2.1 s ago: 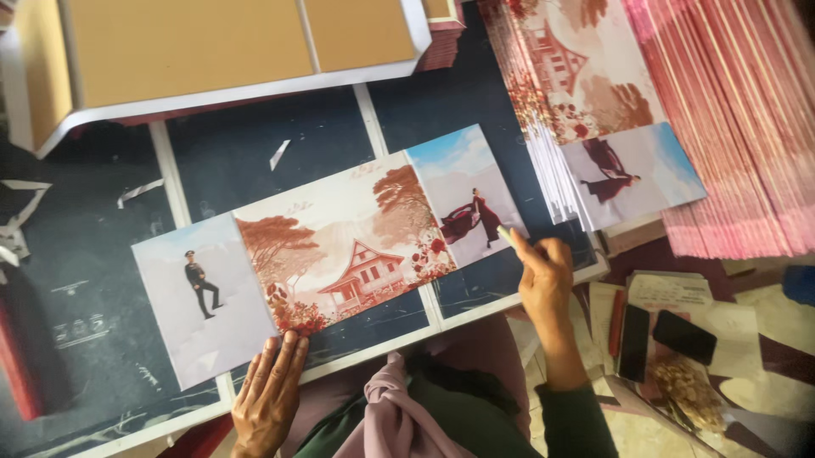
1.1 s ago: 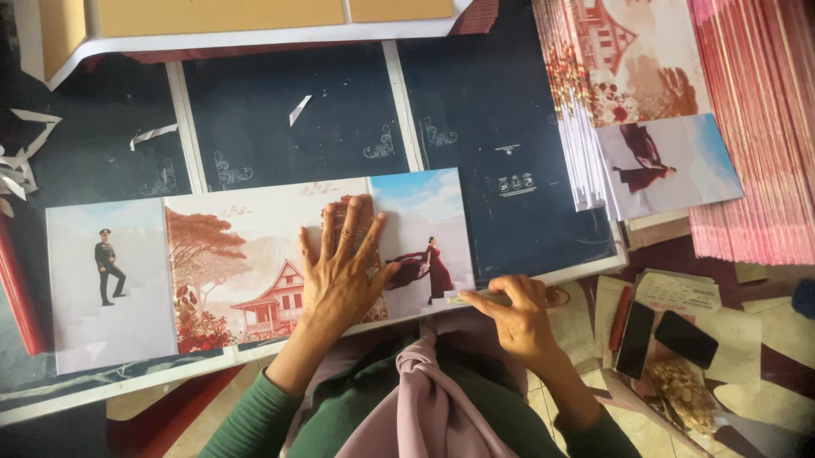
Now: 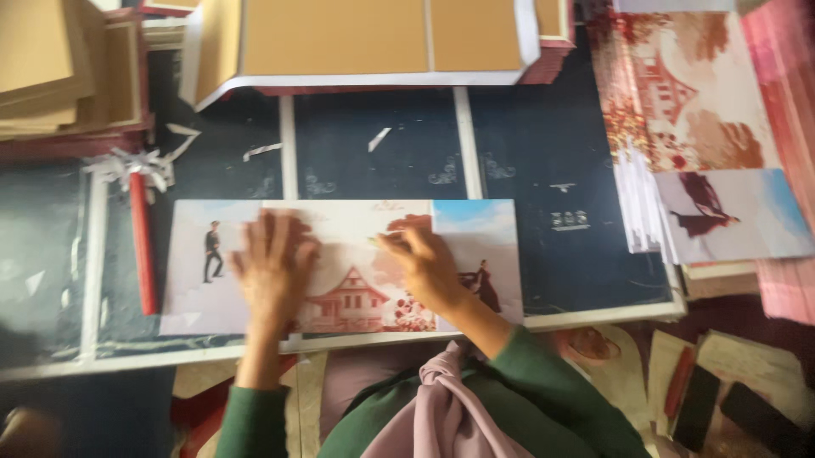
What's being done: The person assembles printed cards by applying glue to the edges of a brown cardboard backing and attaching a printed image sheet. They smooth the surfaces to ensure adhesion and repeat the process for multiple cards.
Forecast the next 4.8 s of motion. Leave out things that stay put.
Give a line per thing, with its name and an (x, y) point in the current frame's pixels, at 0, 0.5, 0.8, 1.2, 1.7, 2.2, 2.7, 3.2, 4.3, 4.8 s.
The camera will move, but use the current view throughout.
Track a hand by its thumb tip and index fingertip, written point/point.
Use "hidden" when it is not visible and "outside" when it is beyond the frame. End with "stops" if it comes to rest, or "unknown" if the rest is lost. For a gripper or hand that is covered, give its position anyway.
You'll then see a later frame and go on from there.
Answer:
printed trifold card with house and couple: (344, 267) (408, 280) (419, 273) (737, 153) (709, 146) (699, 108) stops
brown cardboard backing with white paper edges: (337, 36) (337, 36) (337, 36) (337, 36) (337, 36) (356, 14) (420, 213) (396, 235) (425, 241) (421, 260)
pale green folding tool: (385, 238) (611, 265) (679, 306) outside (753, 330) (685, 319) (591, 286) (627, 313) (594, 368) (601, 397)
left hand: (315, 251)/(287, 213) (265, 256)/(237, 235) (221, 255)/(213, 243) (221, 261)/(214, 251) (349, 133)/(346, 134) (362, 78)/(352, 85) (365, 259)/(365, 262) (477, 244)/(477, 194) (567, 355)/(555, 318) (560, 366)/(535, 345)
right hand: (401, 254)/(373, 235) (577, 266)/(585, 265) (630, 289)/(631, 274) outside (775, 299)/(770, 300) (656, 294)/(643, 294) (577, 264)/(544, 255) (599, 299)/(588, 288) (572, 357)/(556, 348) (594, 370)/(562, 367)

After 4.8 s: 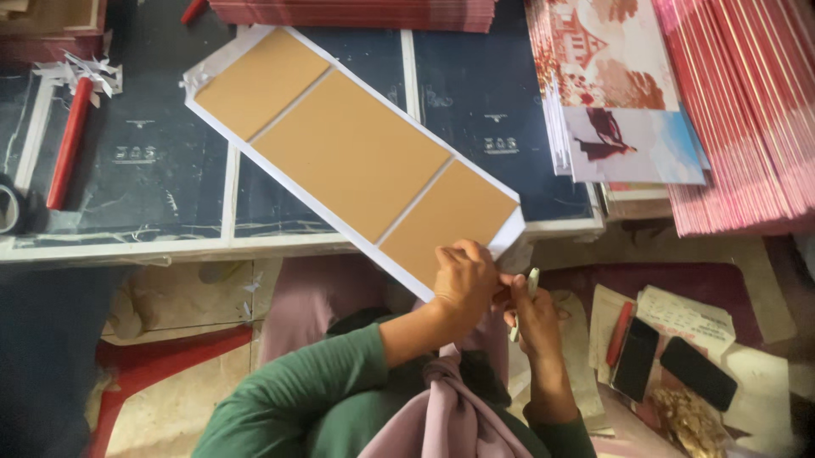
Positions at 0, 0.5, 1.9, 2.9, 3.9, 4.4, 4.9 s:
brown cardboard backing with white paper edges: (353, 155) (339, 161) (317, 139) (316, 134) (327, 139) stops
pale green folding tool: (526, 299) (527, 278) (474, 170) (472, 167) (497, 271) (490, 279) (484, 271)
left hand: (492, 278)/(468, 257) (488, 250)/(475, 235) (453, 241)/(438, 193) (435, 271)/(440, 190) (61, 165)/outside (42, 133)/outside unknown
right hand: (517, 270)/(493, 279) (515, 266)/(497, 288) (487, 176)/(476, 165) (486, 175)/(476, 163) (478, 248)/(471, 259) (474, 252)/(475, 272) (466, 251)/(464, 262)

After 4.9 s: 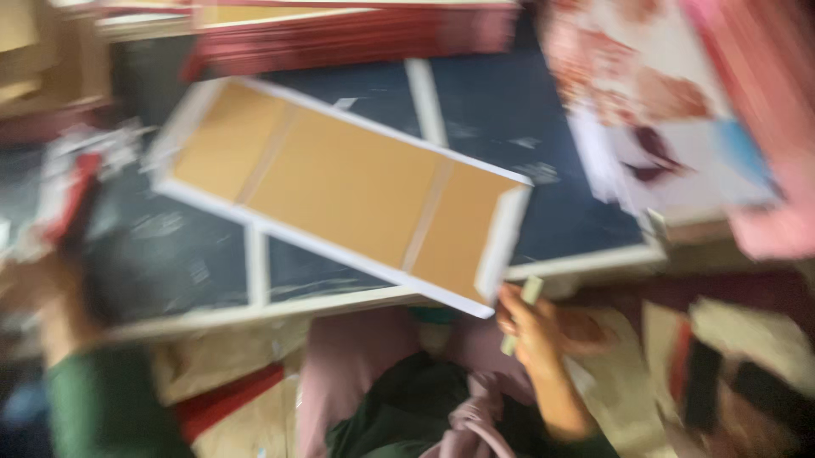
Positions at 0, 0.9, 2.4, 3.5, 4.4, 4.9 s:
brown cardboard backing with white paper edges: (344, 188) (344, 188) (367, 175) (347, 185) (336, 178) (337, 177)
pale green folding tool: (523, 309) (534, 315) (530, 293) (552, 228) (449, 193) (452, 192)
right hand: (501, 288)/(500, 299) (512, 292)/(515, 301) (495, 292)/(495, 288) (559, 237)/(551, 219) (491, 193)/(449, 178) (493, 200)/(447, 190)

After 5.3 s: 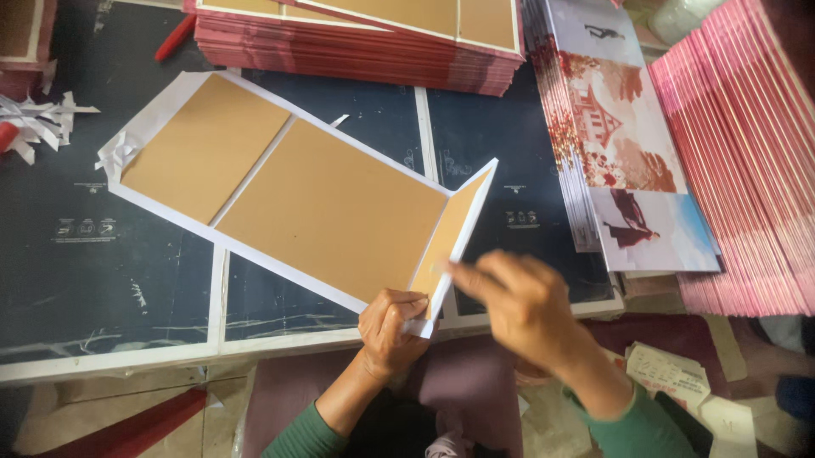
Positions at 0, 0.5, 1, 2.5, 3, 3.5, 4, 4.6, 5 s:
brown cardboard backing with white paper edges: (331, 210) (329, 213) (327, 213) (329, 215) (330, 214) (334, 213) (338, 224) (409, 261) (406, 272)
pale green folding tool: (447, 267) (447, 242) (542, 271) (502, 276) (498, 274) (473, 306) (554, 249) (612, 314) (607, 307)
crumpled white paper strips: (117, 155) (117, 155) (117, 155) (117, 155) (117, 155) (117, 155) (117, 155) (117, 155) (169, 225)
left hand: (429, 302)/(420, 306) (436, 309)/(422, 308) (457, 333)/(452, 331) (453, 332)/(449, 331) (455, 336)/(450, 332) (447, 326)/(442, 320) (469, 332)/(470, 331) (162, 194)/(136, 177) (181, 234)/(168, 204)
right hand: (492, 271)/(444, 261) (478, 250)/(448, 240) (516, 272)/(505, 278) (511, 288)/(505, 277) (504, 284)/(509, 284) (490, 310)/(483, 299) (527, 246)/(522, 256) (576, 308)/(576, 300) (571, 303)/(570, 296)

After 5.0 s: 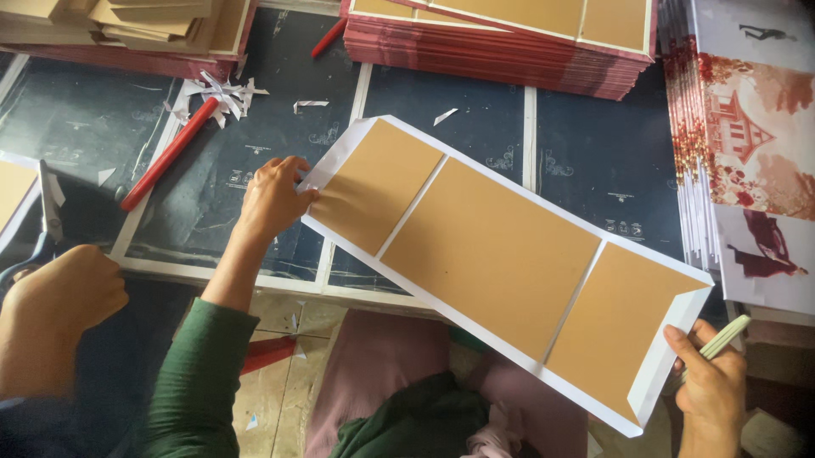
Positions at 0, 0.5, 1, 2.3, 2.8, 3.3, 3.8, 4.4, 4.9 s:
brown cardboard backing with white paper edges: (490, 261) (489, 267) (482, 259) (490, 251) (448, 259) (455, 261) (471, 246) (460, 242) (458, 247)
pale green folding tool: (718, 342) (711, 349) (698, 353) (694, 363) (683, 291) (415, 151) (359, 164) (297, 178) (282, 181)
crumpled white paper strips: (303, 188) (246, 99) stops
left hand: (311, 195)/(306, 171) (223, 91)/(238, 88) (315, 162)/(306, 165) (328, 134)/(330, 141) (313, 149)/(304, 137) (362, 167)/(324, 149) (362, 174)/(340, 161) (374, 239)/(337, 213) (417, 293)/(366, 254)
right hand: (672, 329)/(672, 323) (667, 335)/(665, 325) (655, 338)/(654, 340) (658, 341)/(661, 338) (665, 297)/(669, 294) (438, 166)/(426, 152) (352, 148)/(346, 143) (330, 179)/(307, 172) (308, 189)/(279, 187)

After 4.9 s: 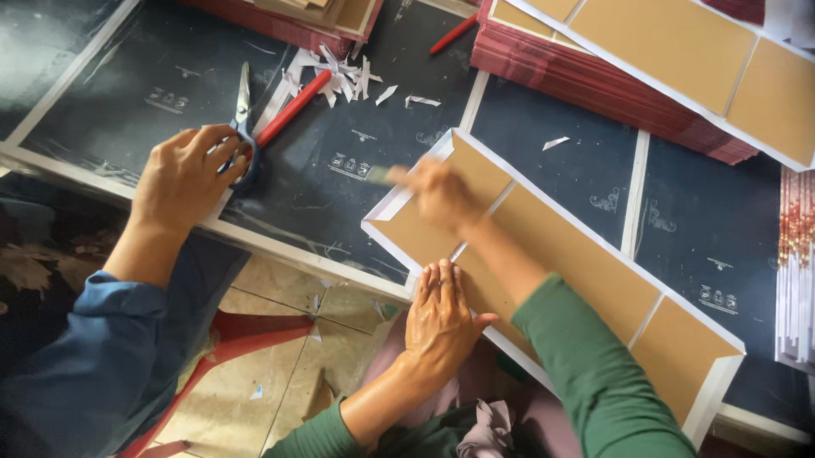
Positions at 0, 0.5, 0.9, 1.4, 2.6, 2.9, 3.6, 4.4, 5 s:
brown cardboard backing with white paper edges: (554, 282) (551, 294) (541, 305) (523, 293) (500, 293) (501, 293) (504, 291) (513, 295) (514, 291)
pale green folding tool: (383, 176) (456, 138) (778, 410) (743, 400) (662, 262) (685, 267) (667, 261) (604, 220) (611, 217)
left hand: (498, 318)/(453, 267) (488, 321)/(452, 269) (482, 335)/(445, 304) (690, 289)/(703, 237) (648, 300)/(648, 258) (632, 294)/(634, 255) (580, 270)/(581, 242) (571, 278)/(558, 241) (560, 271)/(562, 238)
right hand: (406, 188)/(379, 181) (475, 152)/(458, 133) (733, 399)/(750, 413) (702, 396)/(714, 391) (670, 292)/(672, 270) (680, 292)/(684, 270) (655, 284)/(660, 262) (586, 247)/(597, 220) (610, 239)/(618, 216)

